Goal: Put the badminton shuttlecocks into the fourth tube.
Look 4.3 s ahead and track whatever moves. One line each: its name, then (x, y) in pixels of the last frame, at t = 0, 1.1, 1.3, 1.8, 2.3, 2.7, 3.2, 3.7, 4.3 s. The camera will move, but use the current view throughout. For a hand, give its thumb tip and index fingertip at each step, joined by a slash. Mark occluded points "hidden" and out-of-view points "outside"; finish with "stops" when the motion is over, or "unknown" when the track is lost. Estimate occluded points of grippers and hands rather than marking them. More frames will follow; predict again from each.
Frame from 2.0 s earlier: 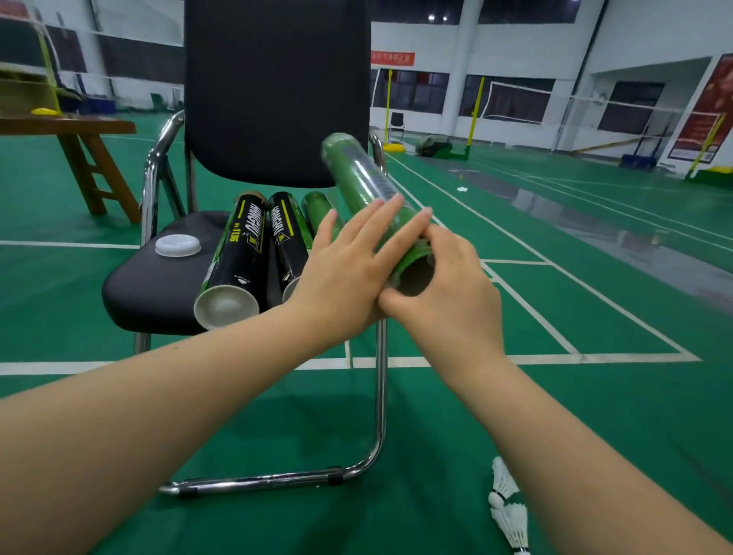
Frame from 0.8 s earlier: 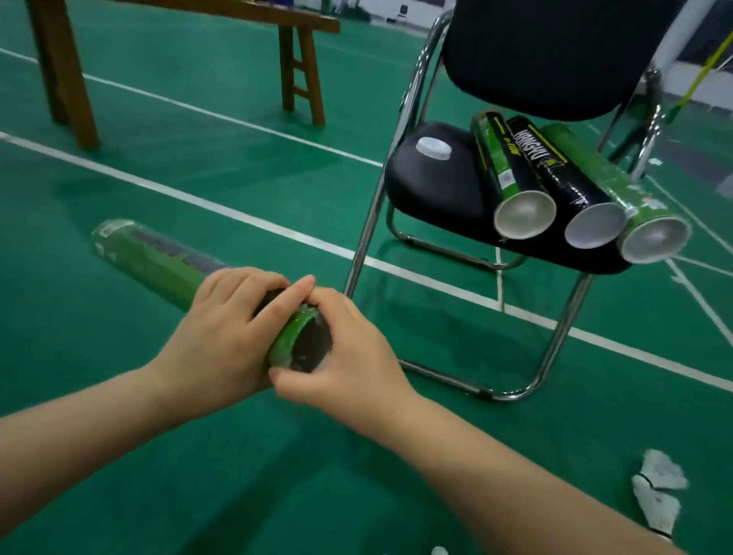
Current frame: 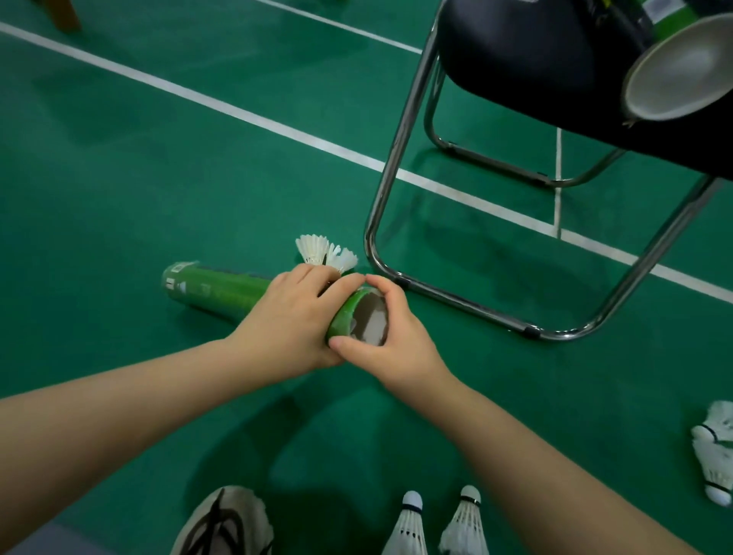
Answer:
green shuttlecock tube: (273, 301) (224, 236) (222, 235) (221, 240) (228, 265) (239, 271) (225, 270) (225, 271) (221, 283)
white feather shuttlecock: (340, 260) (340, 260) (334, 265) (347, 264) (347, 241) hidden hidden hidden hidden
white feather shuttlecock: (313, 251) (313, 251) (313, 251) (313, 251) (313, 251) (313, 251) (313, 251) (357, 315) (380, 285)
left hand: (347, 348)/(357, 279) (295, 269)/(290, 214) (295, 268)/(289, 213) (295, 277)/(293, 220) (321, 278)/(312, 222) (333, 285)/(322, 228) (328, 286)/(316, 232) (322, 290)/(313, 235) (319, 310)/(318, 252)
right hand: (328, 339)/(358, 274) (332, 274)/(354, 241) (335, 270)/(350, 240) (355, 253)/(352, 257) (362, 231)/(362, 240) (313, 273)/(305, 275) (332, 231)/(329, 245) (347, 309)/(375, 321) (373, 291)/(397, 284)

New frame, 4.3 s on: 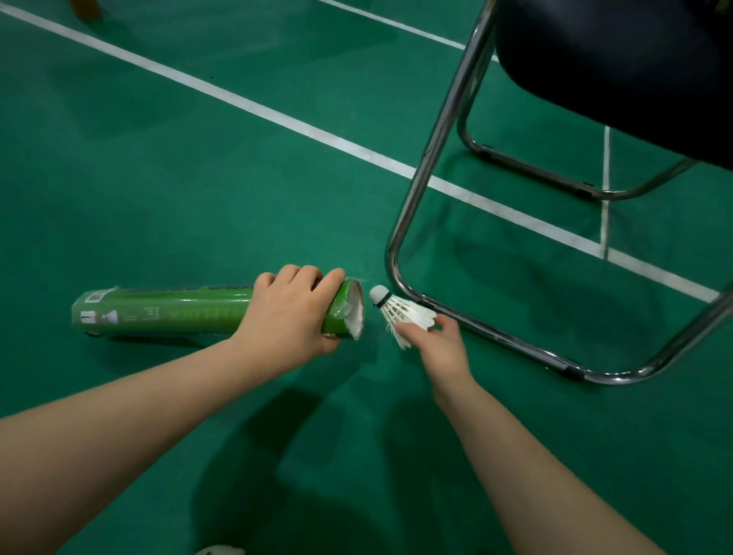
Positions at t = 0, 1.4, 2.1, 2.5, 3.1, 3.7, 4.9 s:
green shuttlecock tube: (220, 311) (249, 432) (255, 496) (254, 498) (255, 496) (271, 520) (279, 517)
left hand: (332, 344)/(332, 278) (374, 521)/(402, 427) outside/(408, 537) outside/(404, 540) outside/(428, 509) outside outside
right hand: (395, 323)/(422, 312) (417, 462)/(408, 478) outside outside outside outside outside

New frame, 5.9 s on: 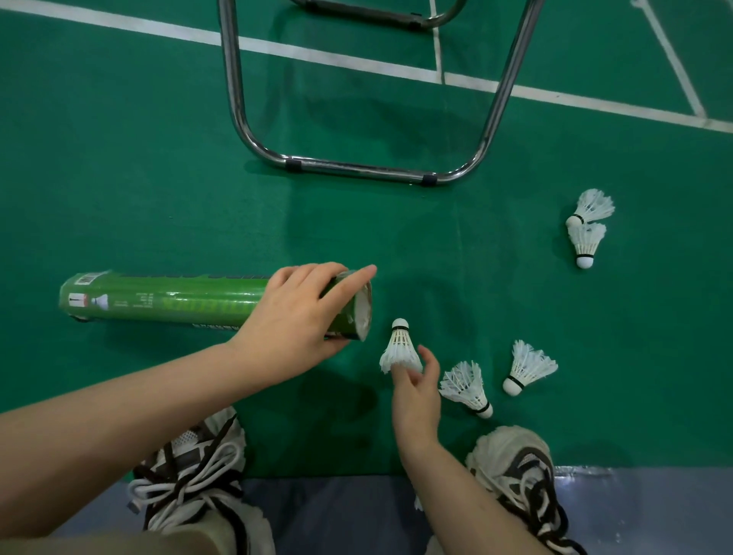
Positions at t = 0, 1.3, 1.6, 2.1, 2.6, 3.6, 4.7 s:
green shuttlecock tube: (216, 301) (244, 298) (253, 301) (253, 307) (270, 310) (283, 317) (353, 321)
white feather shuttlecock: (467, 389) (467, 389) (467, 389) (467, 389) (496, 304) hidden hidden
white feather shuttlecock: (528, 367) (528, 367) (528, 367) (528, 367) (528, 367) (528, 367) (532, 338)
left hand: (346, 342)/(364, 264) (342, 323)/(373, 263) (370, 332)/(384, 269) (378, 347)/(391, 269) (390, 352)/(408, 275) (402, 360)/(429, 299) (459, 361)/(488, 287)
right hand: (399, 363)/(415, 344) (336, 338)/(332, 311) (346, 339)/(341, 314) (436, 404)/(451, 343) (497, 290)/(508, 277) (380, 373)/(366, 334) (546, 329)/(542, 336)

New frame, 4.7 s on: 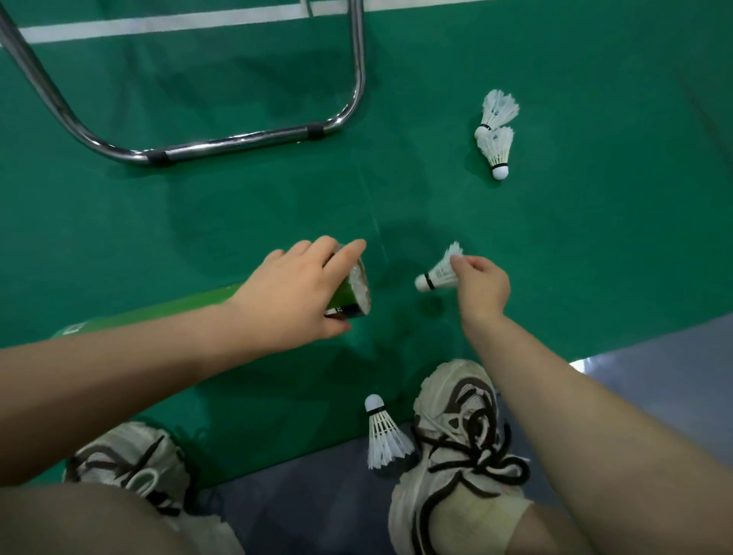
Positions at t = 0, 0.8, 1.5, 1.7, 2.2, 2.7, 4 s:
green shuttlecock tube: (215, 315) (174, 307) (138, 329) (146, 358) (147, 396) (139, 396) (149, 389)
white feather shuttlecock: (442, 270) (315, 253) hidden hidden hidden hidden hidden
white feather shuttlecock: (385, 434) (385, 434) (385, 434) (385, 434) (376, 427) (368, 347) hidden
left hand: (351, 320)/(361, 234) (322, 299)/(314, 211) (291, 324)/(275, 229) (297, 370)/(296, 277) (296, 434)/(315, 345) (296, 420)/(307, 331) (304, 414)/(319, 328)
right hand: (454, 256)/(451, 265) (336, 223)/(311, 263) (314, 256)/(310, 273) (325, 297)/(319, 318) (365, 416)/(381, 398) (354, 328)/(352, 327) (319, 262)/(304, 288)

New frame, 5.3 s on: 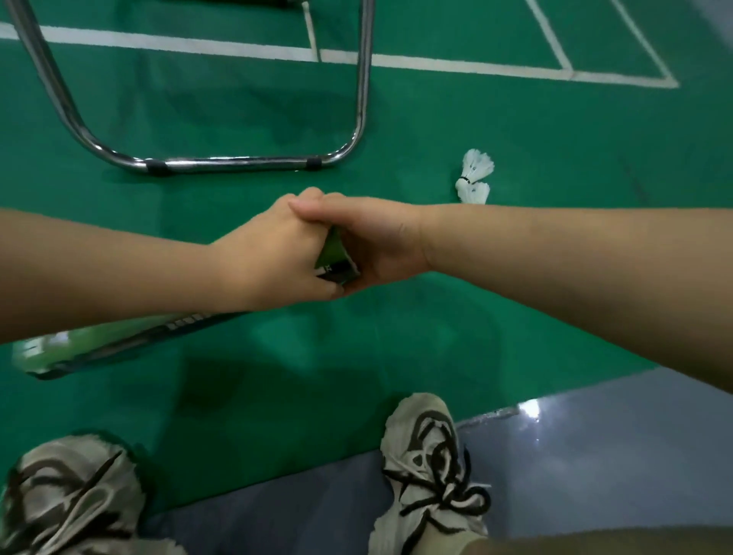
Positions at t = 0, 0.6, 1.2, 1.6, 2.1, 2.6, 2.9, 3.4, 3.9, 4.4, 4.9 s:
green shuttlecock tube: (189, 311) (325, 184) (352, 168) (348, 178) (350, 177) (354, 178) (352, 184) (360, 174) (363, 179) (362, 184) (385, 183)
white feather shuttlecock: (473, 193) (473, 193) (474, 209) (475, 223) (478, 183) (456, 176) hidden hidden hidden hidden hidden
white feather shuttlecock: (474, 167) (474, 167) (474, 167) (474, 167) (474, 167) (474, 167) (474, 167) (474, 167) (473, 173) (496, 159) (495, 150)
left hand: (342, 288)/(341, 226) (416, 216)/(423, 149) (441, 195)/(449, 137) (440, 209)/(442, 159) (442, 207)/(448, 148) (456, 196)/(465, 133) (448, 206)/(460, 148) (458, 187)/(465, 125) (457, 190)/(462, 132) (454, 195)/(460, 140) (471, 199)/(484, 124)
right hand: (287, 207)/(288, 241) (432, 133)/(395, 166) (479, 190)/(479, 181) (476, 196)/(484, 199) (508, 155)/(508, 167) (505, 139)/(465, 170) (453, 164)/(435, 182) (491, 157)/(489, 165) (475, 178)/(465, 180) (509, 164)/(497, 150) (478, 185)/(471, 182)

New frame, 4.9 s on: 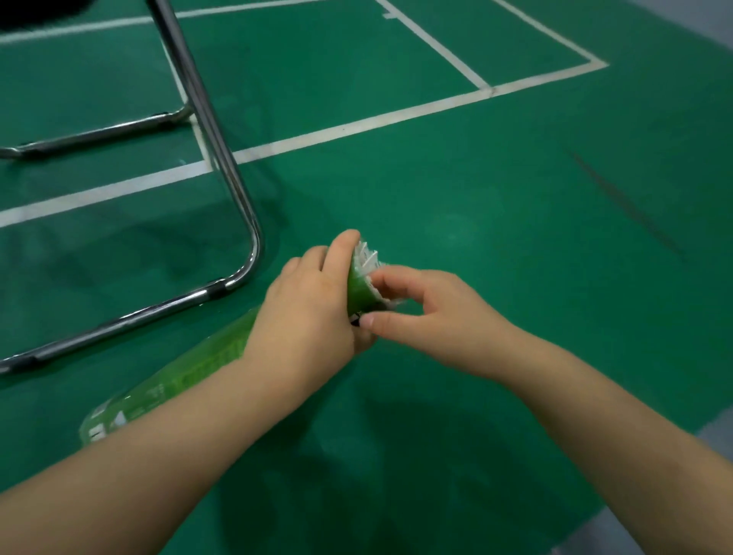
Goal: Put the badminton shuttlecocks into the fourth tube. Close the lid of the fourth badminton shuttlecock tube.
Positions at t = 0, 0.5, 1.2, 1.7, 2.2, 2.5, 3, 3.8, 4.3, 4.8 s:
green shuttlecock tube: (235, 351) (203, 470) hidden hidden hidden outside outside outside hidden hidden
left hand: (371, 322)/(353, 223) (331, 415)/(309, 259) unknown
right hand: (355, 321)/(355, 308) (314, 473)/(363, 457) unknown

